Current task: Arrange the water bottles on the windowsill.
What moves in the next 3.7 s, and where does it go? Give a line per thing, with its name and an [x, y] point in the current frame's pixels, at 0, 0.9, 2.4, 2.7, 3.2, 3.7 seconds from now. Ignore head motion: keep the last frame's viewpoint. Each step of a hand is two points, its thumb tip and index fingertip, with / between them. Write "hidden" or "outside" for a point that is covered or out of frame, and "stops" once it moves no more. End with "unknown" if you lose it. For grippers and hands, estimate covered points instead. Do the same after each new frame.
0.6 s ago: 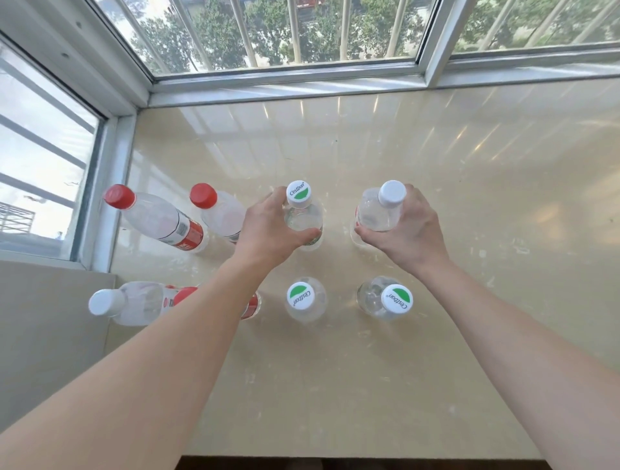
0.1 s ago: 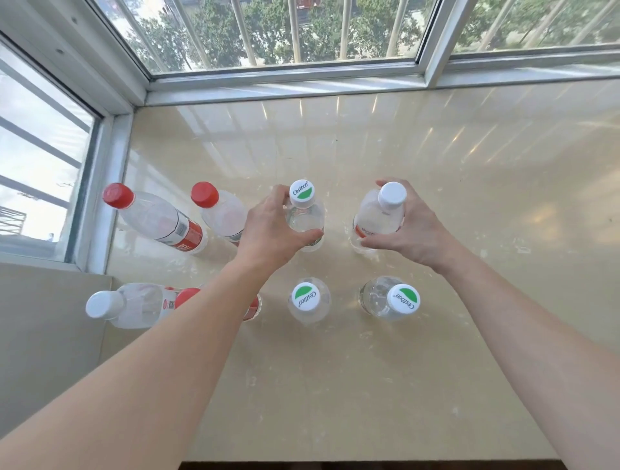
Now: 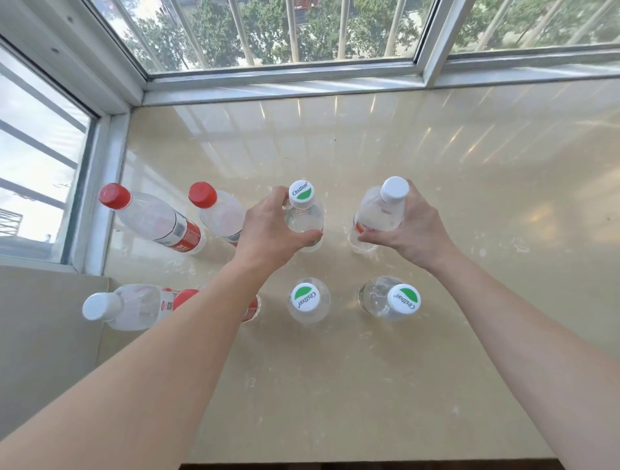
clear bottle with red cap and red label: [222, 213] [222, 213] [222, 213] [224, 217] [209, 219] [219, 221]
left hand: [319, 232]/[297, 203] [320, 244]/[296, 206] [129, 250]/[109, 213] [146, 241]/[132, 189] [158, 239]/[145, 201] [160, 245]/[145, 199]
right hand: [358, 240]/[380, 197] [369, 247]/[375, 190] [213, 240]/[238, 190] [199, 236]/[232, 202] [189, 235]/[214, 206] [217, 243]/[217, 197]

